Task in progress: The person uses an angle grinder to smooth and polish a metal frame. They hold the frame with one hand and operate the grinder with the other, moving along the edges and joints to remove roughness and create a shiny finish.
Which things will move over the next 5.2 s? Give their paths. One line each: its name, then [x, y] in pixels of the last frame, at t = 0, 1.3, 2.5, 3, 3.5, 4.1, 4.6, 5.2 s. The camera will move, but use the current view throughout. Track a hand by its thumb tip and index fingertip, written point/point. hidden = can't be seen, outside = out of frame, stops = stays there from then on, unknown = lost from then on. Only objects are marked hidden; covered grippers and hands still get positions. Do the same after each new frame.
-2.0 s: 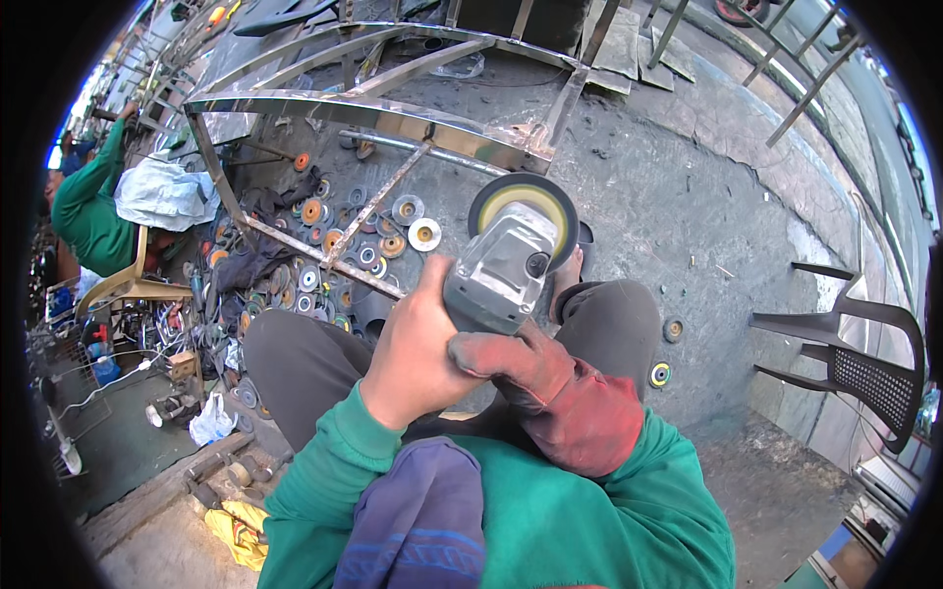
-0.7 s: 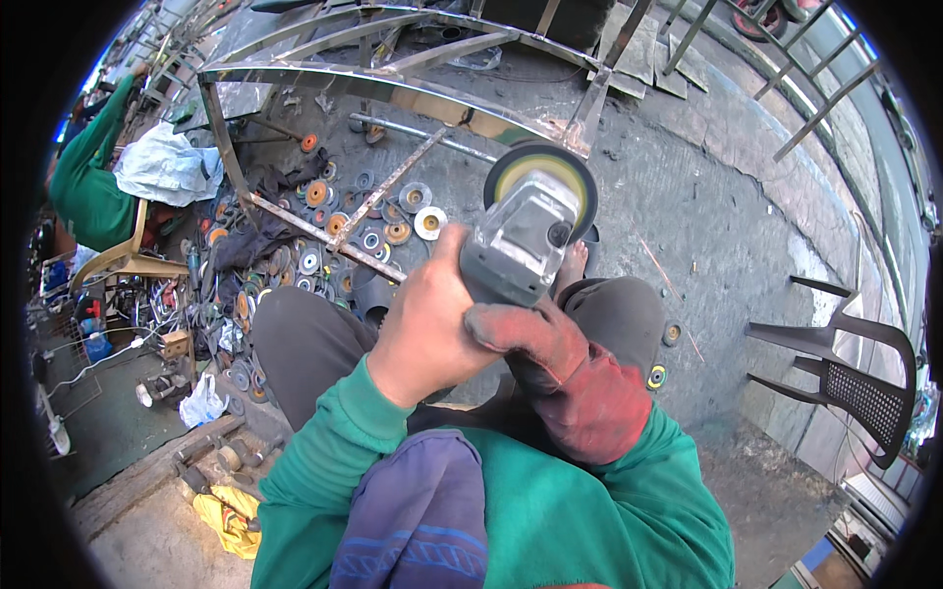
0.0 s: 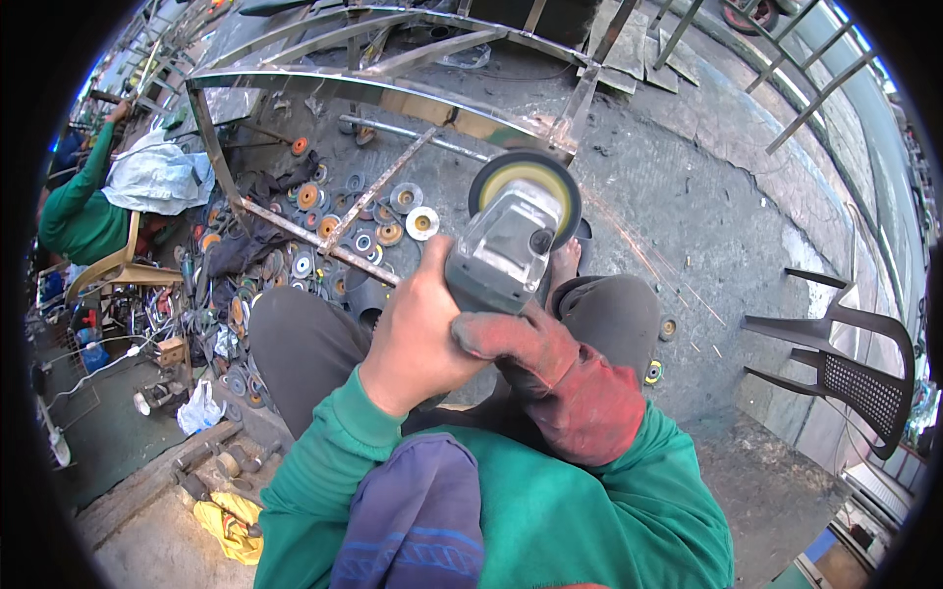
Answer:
angle grinder: [501, 258] [509, 254] [496, 237] [483, 268] [496, 240] [372, 274] [400, 227] [457, 182]
left hand: [515, 332]/[474, 251] [517, 338]/[491, 263] [508, 318]/[471, 238] [496, 341]/[460, 265] [505, 324]/[479, 240] [416, 319]/[383, 266] [434, 277]/[384, 226] [485, 231]/[428, 180]
right hand: [470, 324]/[441, 266] [480, 327]/[444, 266] [469, 325]/[435, 251] [452, 343]/[426, 284] [462, 322]/[425, 266] [371, 360]/[367, 305] [375, 307]/[360, 251] [440, 259]/[412, 205]

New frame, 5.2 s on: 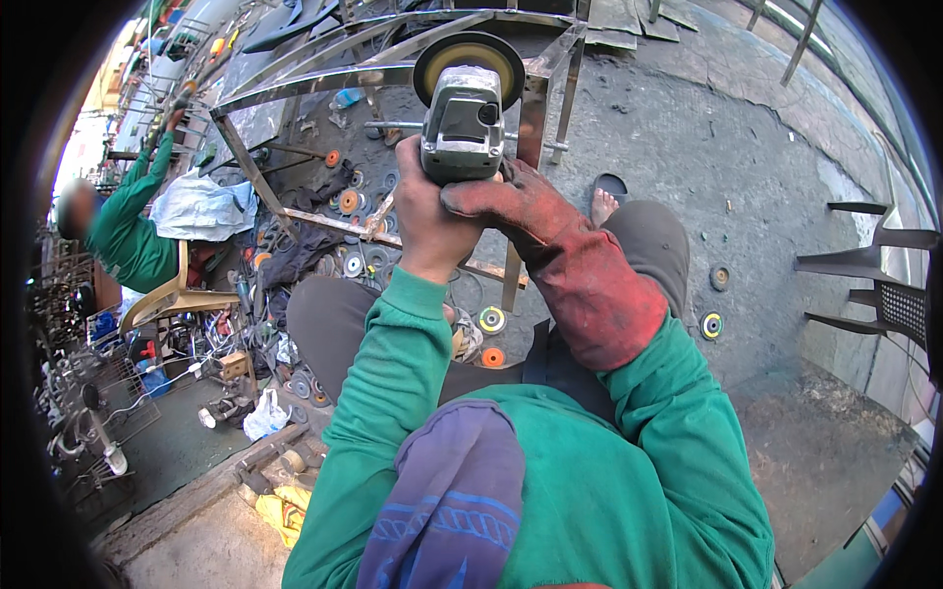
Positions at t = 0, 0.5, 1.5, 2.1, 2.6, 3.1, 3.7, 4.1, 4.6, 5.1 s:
angle grinder: [463, 135] [471, 132] [454, 157] [505, 194] [513, 191] [513, 187] [520, 188] [504, 209] [514, 182] [505, 204]
left hand: [501, 177]/[439, 141] [506, 174]/[446, 133] [504, 207]/[449, 164] [543, 261]/[480, 192] [543, 254]/[486, 192] [536, 256]/[491, 187] [555, 252]/[487, 186] [525, 270]/[484, 207] [536, 250]/[486, 188] [530, 270]/[479, 205]
right hand: [455, 197]/[427, 163] [456, 192]/[430, 162] [461, 239]/[427, 209] [490, 268]/[460, 231] [494, 259]/[467, 227] [495, 250]/[464, 217] [506, 261]/[481, 217] [483, 271]/[460, 241] [492, 253]/[466, 206] [484, 275]/[458, 240]

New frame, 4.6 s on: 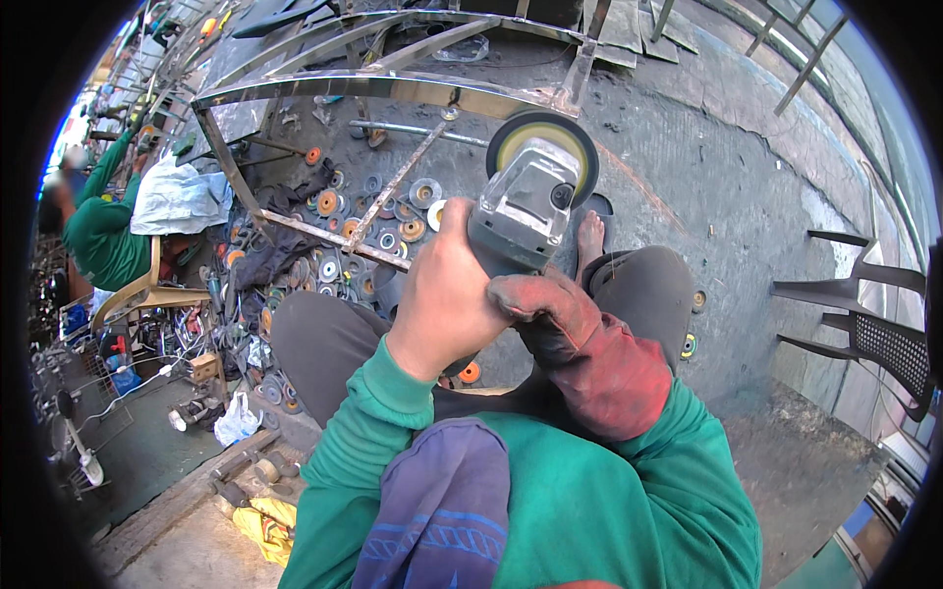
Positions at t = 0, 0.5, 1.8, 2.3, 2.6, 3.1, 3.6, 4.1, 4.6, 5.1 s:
angle grinder: [520, 218] [508, 239] [382, 195] [491, 100] [493, 100] [498, 101] [510, 110] [505, 111] [515, 126] [509, 145]
left hand: [536, 289]/[487, 218] [530, 311]/[480, 238] [417, 242]/[398, 207] [450, 191]/[441, 159] [456, 184]/[444, 167] [452, 189]/[433, 170] [468, 192]/[450, 169] [469, 195]/[450, 170] stops
right hand: [499, 299]/[466, 238] [485, 316]/[454, 269] [417, 314]/[429, 235] [434, 286]/[363, 231] [429, 245]/[344, 206] [420, 257]/[340, 221] [408, 264]/[348, 220] [411, 264]/[330, 215] [395, 292]/[318, 234] [389, 301]/[304, 252]

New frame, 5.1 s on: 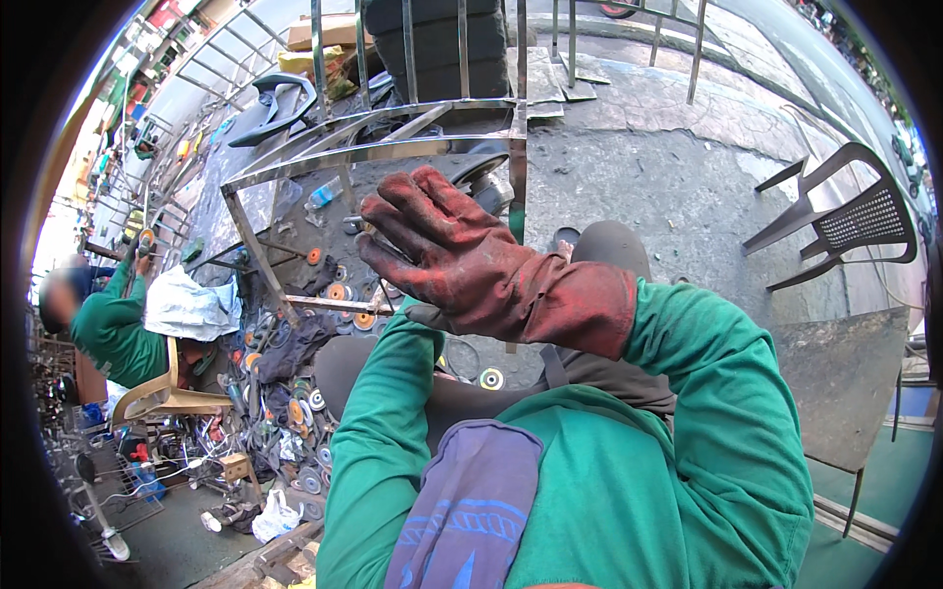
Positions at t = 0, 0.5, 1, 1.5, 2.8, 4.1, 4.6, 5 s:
angle grinder: [486, 188] [485, 191] [486, 190] [377, 231] [245, 340] [289, 332] [237, 372] [190, 416]
steel chair frame: [398, 149] [398, 149] [398, 149] [398, 149] [301, 185] [346, 150] [336, 148] [332, 154]
left hand: [467, 240]/[445, 219] [462, 249]/[438, 226] [461, 249]/[435, 224] [417, 249]/[389, 224] [240, 316]/[247, 313] [297, 322]/[324, 301] [254, 368]/[269, 330] [217, 431]/[217, 375]
right hand: [431, 294]/[369, 250] [426, 307]/[369, 262] [433, 307]/[376, 262] [455, 335]/[436, 269] [459, 178]/[439, 124] [453, 151]/[464, 122] stops

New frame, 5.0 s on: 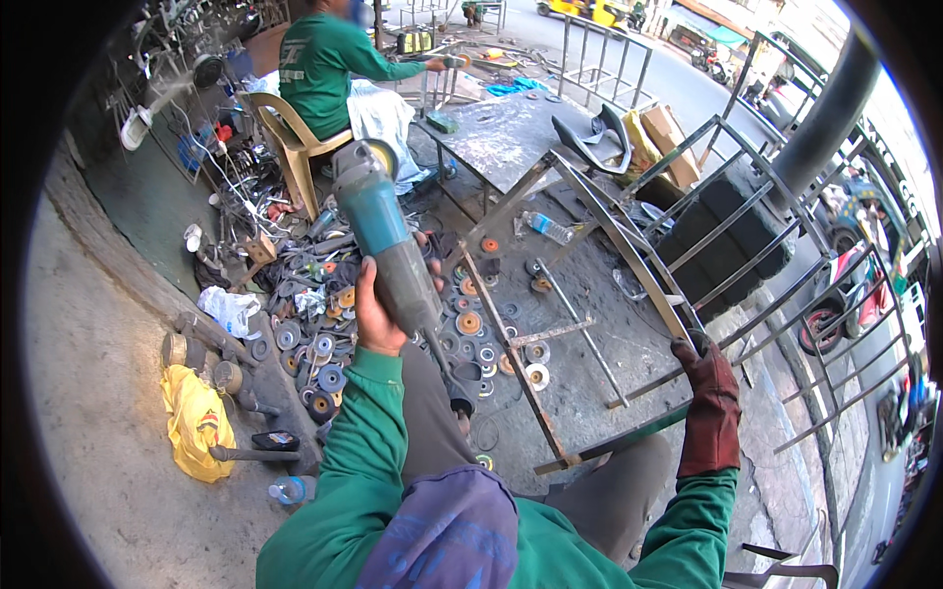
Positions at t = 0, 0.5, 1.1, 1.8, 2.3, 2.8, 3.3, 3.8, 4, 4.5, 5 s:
angle grinder: [380, 233] [387, 199] [345, 287] [378, 419] [378, 414] [384, 416] [388, 423] [373, 396] stops
steel chair frame: [637, 258] [636, 260] [619, 240] [615, 230] [623, 228] [624, 225] [629, 227] [613, 231] [606, 232] [610, 250] [611, 304]
left hand: [357, 258]/[409, 235] [389, 232]/[390, 205] [362, 313]/[350, 314] [397, 436]/[375, 440] [396, 427]/[368, 422] [401, 427]/[373, 427] [408, 435]/[384, 438] [395, 338]/[381, 334] [469, 267]/[460, 255] [556, 262]/[560, 270] [514, 276]/[514, 297]
right hand: [674, 344]/[691, 332] [671, 346]/[689, 333] [640, 309]/[671, 271] [634, 302]/[651, 287] [648, 305]/[664, 290] [644, 303]/[655, 290] [648, 293]/[664, 287] [634, 297]/[651, 282] [623, 300]/[641, 291] [603, 329]/[607, 310] [754, 280]/[749, 285]

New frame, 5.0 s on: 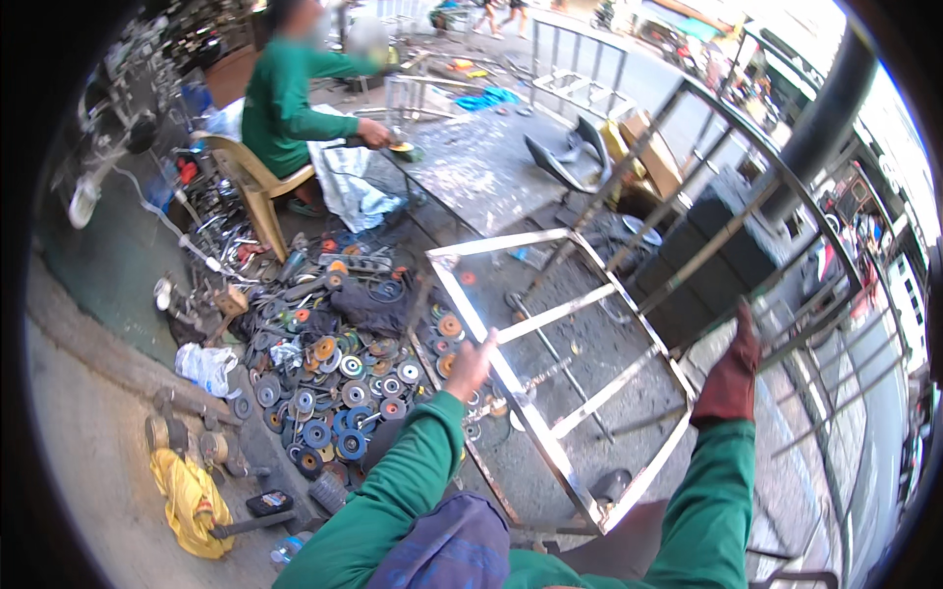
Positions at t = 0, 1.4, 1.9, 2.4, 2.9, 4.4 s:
steel chair frame: [597, 346] [661, 351] [675, 369] [685, 359] [692, 374] [696, 387]
left hand: [491, 330]/[493, 349] [556, 380]/[554, 393] [577, 397]/[573, 410] [624, 379]/[628, 387] [620, 364]/[626, 374] [383, 388]/[385, 387]
right hand: [749, 310]/[743, 313] [809, 269]/[802, 280] [795, 285]/[790, 294] [722, 427]/[730, 403] [696, 474]/[698, 475] [736, 465]/[755, 451]

